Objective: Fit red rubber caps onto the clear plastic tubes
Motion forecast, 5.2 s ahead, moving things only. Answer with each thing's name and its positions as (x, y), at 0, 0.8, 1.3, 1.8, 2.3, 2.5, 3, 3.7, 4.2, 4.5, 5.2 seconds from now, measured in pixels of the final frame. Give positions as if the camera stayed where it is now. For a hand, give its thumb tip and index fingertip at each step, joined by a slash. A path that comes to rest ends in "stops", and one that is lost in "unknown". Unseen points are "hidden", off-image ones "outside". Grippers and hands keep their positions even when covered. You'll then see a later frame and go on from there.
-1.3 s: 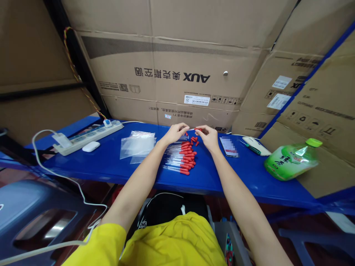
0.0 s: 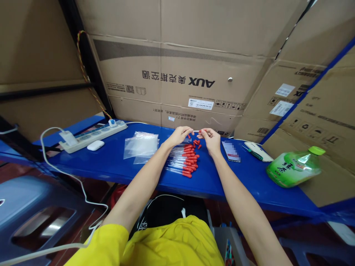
clear plastic tube: (192, 132) (192, 130) (191, 126) (185, 130) (185, 130) (185, 130) (184, 130) stops
red rubber cap: (201, 132) (201, 131) (199, 130) (193, 134) stops
left hand: (194, 130)/(194, 136) (194, 128)/(194, 133) (181, 115)/(191, 124) (175, 117)/(184, 128) (174, 118)/(177, 128) (175, 119)/(177, 128) (175, 120)/(177, 128) (174, 118)/(177, 128) (174, 116)/(175, 127) (175, 117)/(176, 127) (177, 118)/(177, 128)
right hand: (202, 130)/(201, 131) (201, 130)/(200, 130) (198, 131)/(199, 131) (191, 136)/(192, 135) (192, 135)/(194, 136) (192, 135)/(194, 136) (192, 135)/(193, 136) (191, 135)/(192, 136) (189, 137)/(189, 134) (191, 137)/(189, 138) (191, 137)/(188, 140)

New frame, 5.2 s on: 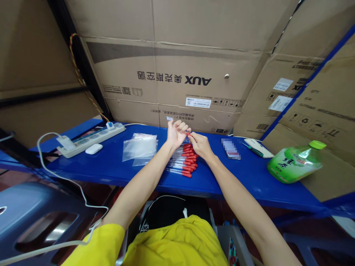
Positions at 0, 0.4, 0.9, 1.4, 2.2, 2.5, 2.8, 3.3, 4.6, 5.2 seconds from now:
left hand: (174, 118)/(175, 128) (174, 118)/(175, 128) (172, 117)/(174, 128) (172, 117)/(174, 129) (174, 118)/(175, 129) (172, 117)/(174, 129) (171, 117)/(175, 128) (173, 118)/(176, 127) (181, 144)/(183, 144) (181, 140)/(182, 141)
right hand: (189, 137)/(187, 140) (190, 137)/(188, 141) (188, 137)/(188, 141) (189, 136)/(190, 142) (188, 137)/(187, 140) (190, 135)/(188, 141) (190, 134)/(189, 140) (191, 135)/(189, 140) (191, 138)/(188, 142) (196, 141)/(193, 141)

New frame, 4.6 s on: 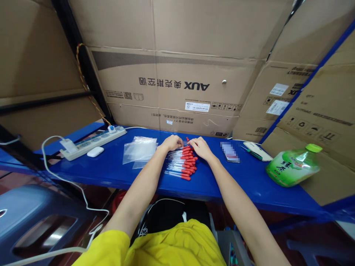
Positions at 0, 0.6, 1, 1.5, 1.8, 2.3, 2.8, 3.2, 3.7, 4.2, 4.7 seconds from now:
red rubber cap: hidden hidden (194, 146) (195, 135) (195, 135) (196, 136) (195, 138) (197, 136) (197, 136) stops
left hand: (180, 147)/(183, 147) (180, 143)/(181, 144) (184, 138)/(187, 138) (191, 135)/(191, 140) (192, 135)/(192, 141) (193, 136)/(194, 141) (193, 139)/(194, 142) (193, 137)/(194, 138) (192, 136)/(193, 140) (192, 139)/(192, 141) (192, 140)/(193, 142)
right hand: (190, 141)/(187, 145) (195, 144)/(192, 144) (194, 150)/(192, 149) (195, 137)/(194, 137) (195, 136)/(195, 136) (195, 136)/(195, 137) (194, 138)/(194, 138) (195, 137)/(195, 137) (196, 136)/(196, 136) (194, 139)/(194, 138) (194, 140)/(193, 139)

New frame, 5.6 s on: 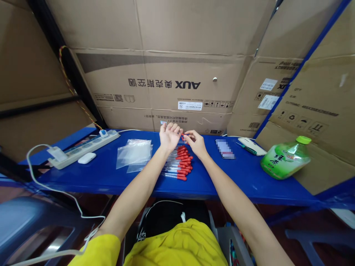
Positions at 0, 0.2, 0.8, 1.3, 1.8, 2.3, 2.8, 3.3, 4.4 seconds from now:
right hand: (184, 136)/(185, 135) (184, 137)/(183, 138) (183, 138)/(185, 139) (183, 138)/(185, 139) (182, 138)/(185, 140) (182, 138)/(185, 139) (182, 138)/(184, 139) (180, 138)/(182, 137) (182, 140)/(184, 146)

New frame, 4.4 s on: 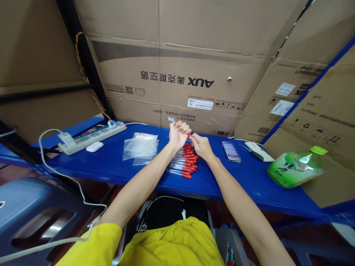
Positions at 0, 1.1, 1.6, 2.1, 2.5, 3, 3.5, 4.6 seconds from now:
clear plastic tube: (182, 132) (179, 141) hidden hidden hidden hidden hidden hidden
clear plastic tube: hidden hidden hidden hidden hidden (181, 136) (182, 136) (188, 133)
right hand: (190, 137)/(192, 144) (186, 143)/(186, 145) (188, 142)/(188, 145) (195, 136)/(192, 141) (191, 140)/(186, 142) (191, 140)/(186, 142) (194, 138)/(189, 139) (200, 135)/(199, 137)

